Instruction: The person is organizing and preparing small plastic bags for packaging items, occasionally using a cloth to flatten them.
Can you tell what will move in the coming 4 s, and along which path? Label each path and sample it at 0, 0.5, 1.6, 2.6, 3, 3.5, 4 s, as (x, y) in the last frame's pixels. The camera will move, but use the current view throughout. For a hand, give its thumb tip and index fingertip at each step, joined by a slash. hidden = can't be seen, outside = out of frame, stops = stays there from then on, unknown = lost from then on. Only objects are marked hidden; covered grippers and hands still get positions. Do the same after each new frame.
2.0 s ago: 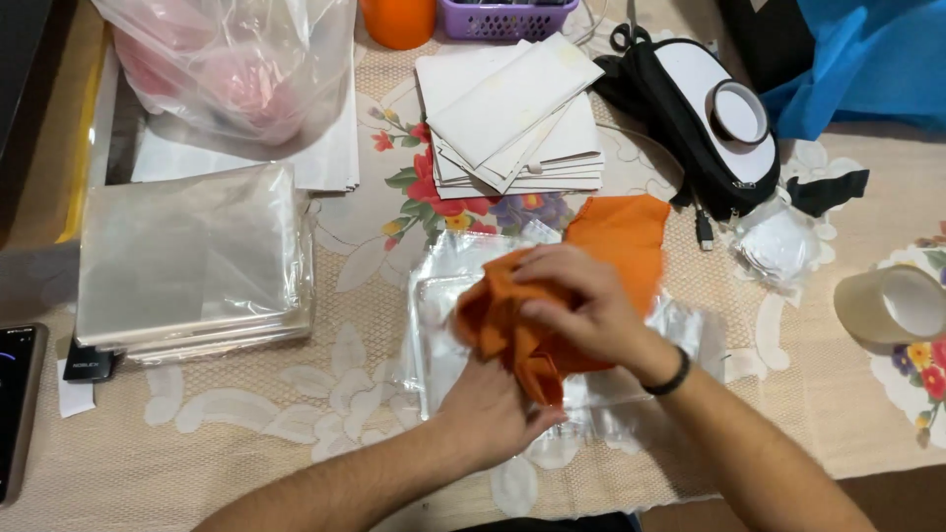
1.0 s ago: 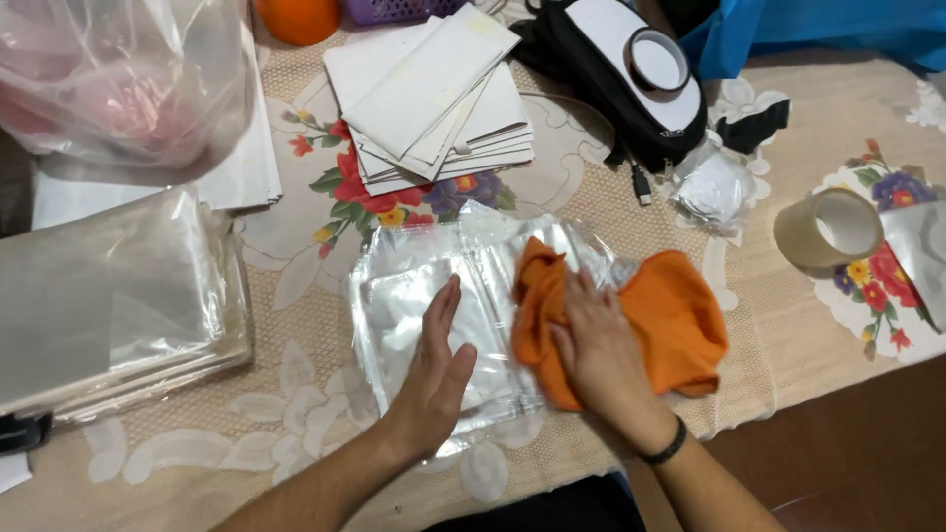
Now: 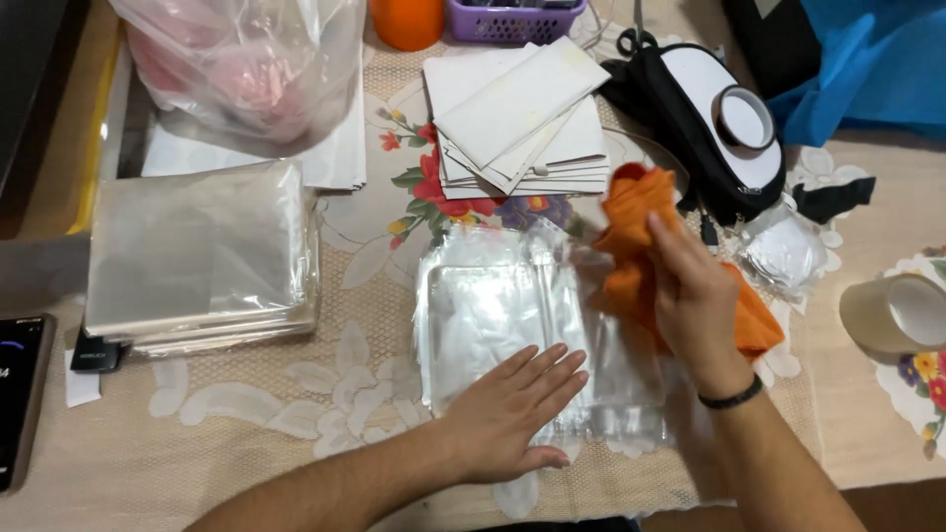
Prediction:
orange cloth: (665, 273) (480, 289) (529, 261) (562, 301) (520, 85) (523, 125) (523, 125)
loose pile of small clear plastic bags: (544, 328) (544, 328) (544, 328) (544, 328) (544, 328) (544, 328) (574, 337)
left hand: (571, 458)/(586, 371) (566, 478)/(574, 374) (569, 487)/(587, 371) (570, 481)/(584, 368) (568, 479)/(585, 369) (559, 416)/(582, 367) (509, 401)/(519, 340)
right hand: (644, 258)/(640, 224) (425, 290)/(393, 266) (470, 224)/(470, 199) (499, 280)/(480, 246) (492, 95)/(490, 41) (590, 297)/(584, 252) (617, 416)/(606, 364)

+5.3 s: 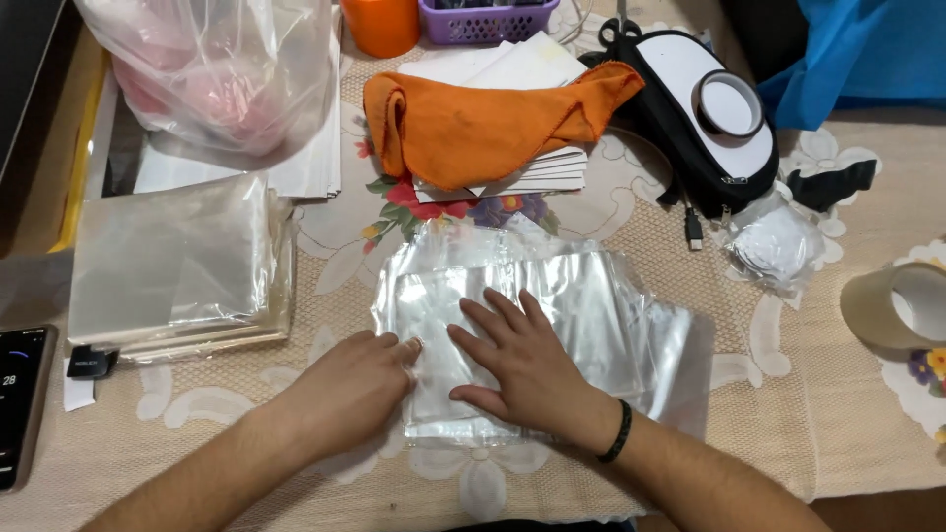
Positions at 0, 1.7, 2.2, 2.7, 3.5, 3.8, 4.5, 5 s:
orange cloth: (488, 127) hidden hidden hidden (333, 341) (330, 354) (310, 365) (291, 354)
loose pile of small clear plastic bags: (532, 332) (567, 332) stops
right hand: (451, 395)/(453, 330) (448, 406)/(449, 328) (451, 393)/(452, 323) (455, 386)/(450, 320) (464, 383)/(460, 328) (459, 387)/(456, 326) (456, 374)/(455, 317) (526, 349)/(515, 326)

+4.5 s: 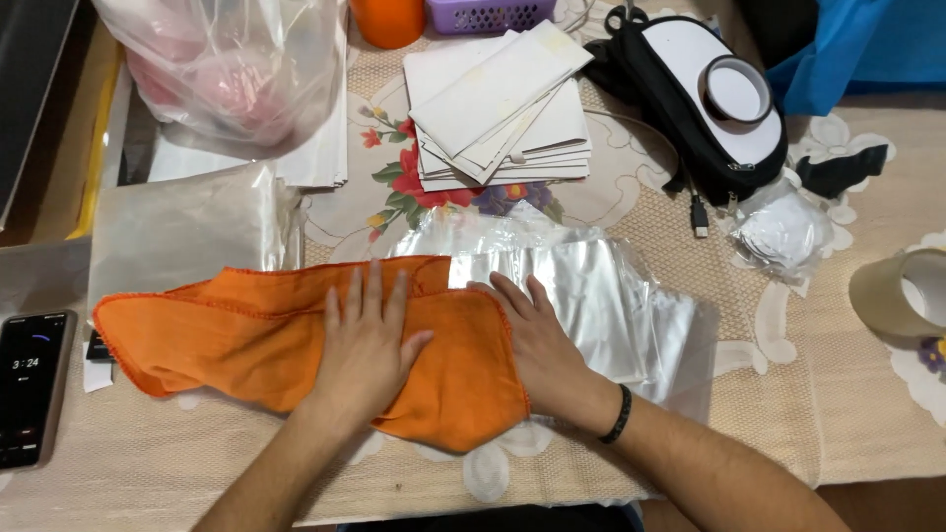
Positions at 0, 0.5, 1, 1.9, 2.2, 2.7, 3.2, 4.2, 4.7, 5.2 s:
orange cloth: (318, 347) (301, 337) stops
loose pile of small clear plastic bags: (562, 307) (562, 307) (520, 295) (509, 289) (502, 290) (515, 292) (526, 298) (504, 306) (486, 312) (471, 318)
left hand: (435, 331)/(410, 278) (560, 340)/(572, 273) (564, 353)/(564, 320) (548, 356)/(544, 262) (554, 368)/(536, 256) (554, 371)/(544, 302) (528, 318)/(570, 306) (527, 295)/(530, 275) (547, 338)/(544, 315) (545, 319)/(540, 324)
right hand: (461, 358)/(460, 303) (530, 334)/(519, 312) (590, 352)/(592, 338) (558, 317)/(546, 272) (562, 355)/(556, 338) (567, 303)/(563, 298) (612, 378)/(595, 342) (601, 375)/(579, 343) (570, 303)/(568, 294) (667, 348)/(662, 324)

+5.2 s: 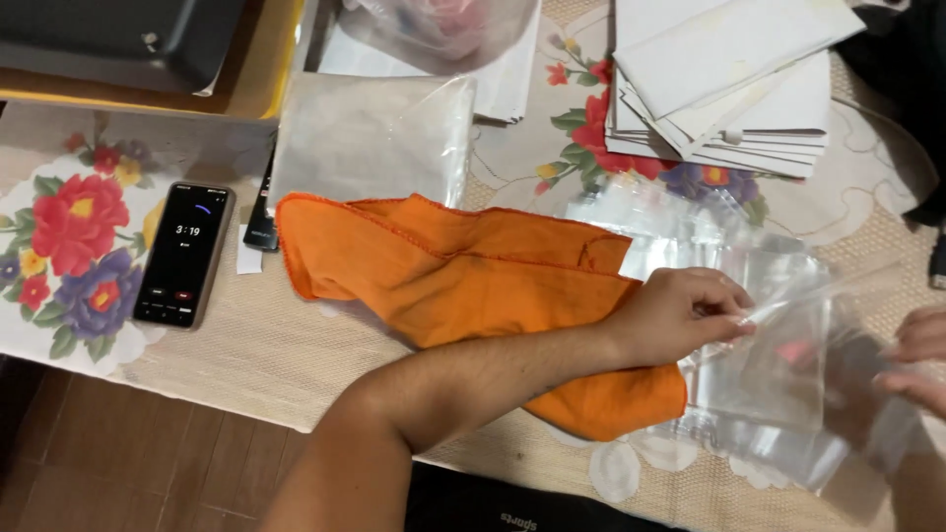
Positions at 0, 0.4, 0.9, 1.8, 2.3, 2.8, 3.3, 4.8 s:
loose pile of small clear plastic bags: (717, 318) (715, 319) (740, 312) (749, 325) (749, 323) (748, 326) (757, 328) (739, 317)
left hand: (750, 332)/(737, 335) (732, 309)/(744, 245) (731, 304)/(780, 324) (752, 320)/(776, 305) (783, 402)/(822, 284) (764, 354)/(845, 317) (772, 377)/(776, 356) (757, 349)/(754, 343)
right hand: (847, 396)/(846, 367) (808, 415)/(795, 371) (825, 347)/(823, 338) (805, 381)/(772, 383) outside/(817, 357) (943, 358)/(827, 364) outside/(843, 303) (844, 359)/(849, 340)

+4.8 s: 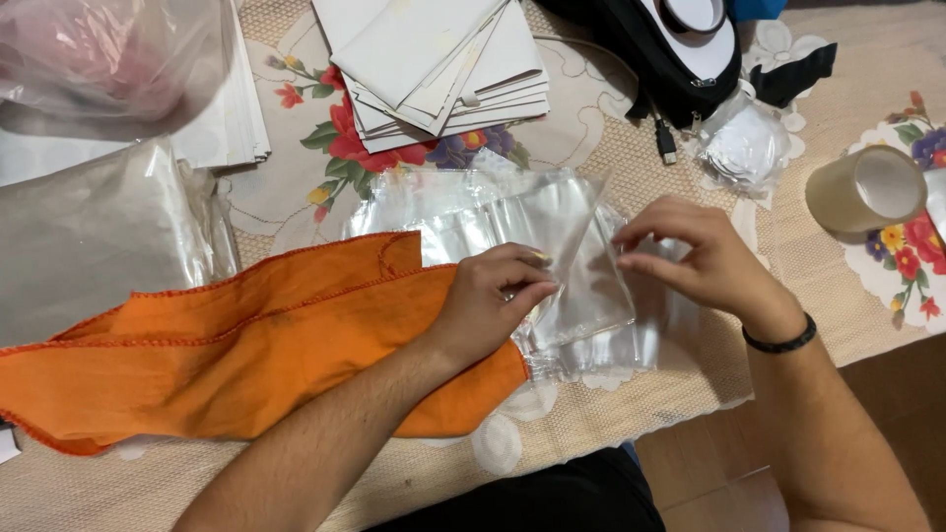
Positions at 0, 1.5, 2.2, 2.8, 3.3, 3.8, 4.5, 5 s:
left hand: (552, 287)/(550, 282) (545, 290)/(571, 254) (559, 300)/(571, 271) (557, 293)/(566, 290) (560, 294)/(552, 290) (550, 287)/(570, 256) (556, 294)/(549, 272) (561, 293)/(564, 289)
right hand: (614, 265)/(612, 247) (606, 315)/(596, 268) (616, 308)/(605, 307) (596, 292)/(598, 281) (608, 315)/(611, 281) (592, 267)/(588, 259) (622, 325)/(579, 306) (584, 287)/(580, 277)

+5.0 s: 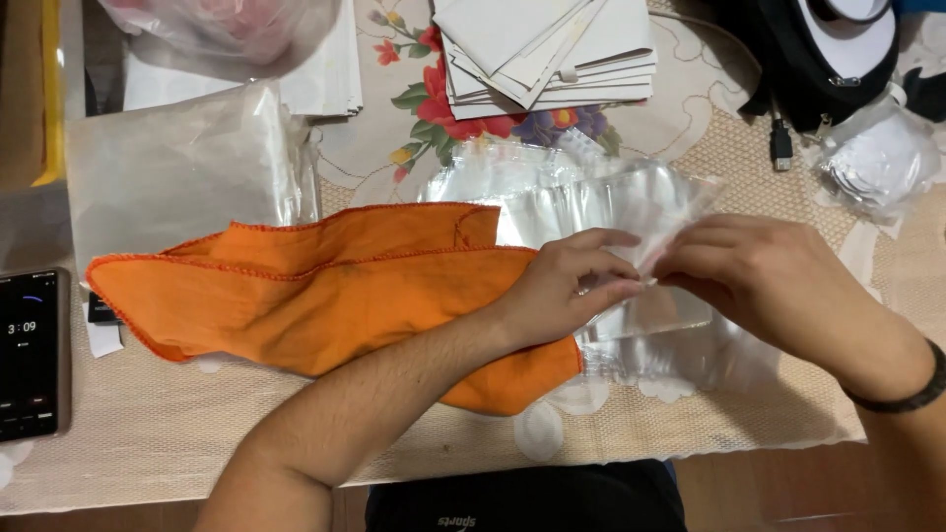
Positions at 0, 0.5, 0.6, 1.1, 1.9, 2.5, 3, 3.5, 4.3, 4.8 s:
left hand: (636, 291)/(640, 287) (633, 296)/(622, 292) (634, 300)/(616, 295) (635, 288)/(620, 284) (637, 285)/(636, 267) (617, 272)/(636, 213) (630, 288)/(633, 273) (616, 276)/(626, 186) (628, 286)/(631, 283) (635, 293)/(624, 290)
right hand: (664, 288)/(661, 277) (677, 300)/(686, 264) (665, 337)/(668, 306) (668, 282)/(666, 257) (654, 239)/(652, 230) (702, 331)/(665, 315) (645, 232)/(645, 237) (685, 331)/(652, 317) (669, 277)/(660, 228) (663, 294)/(675, 234)

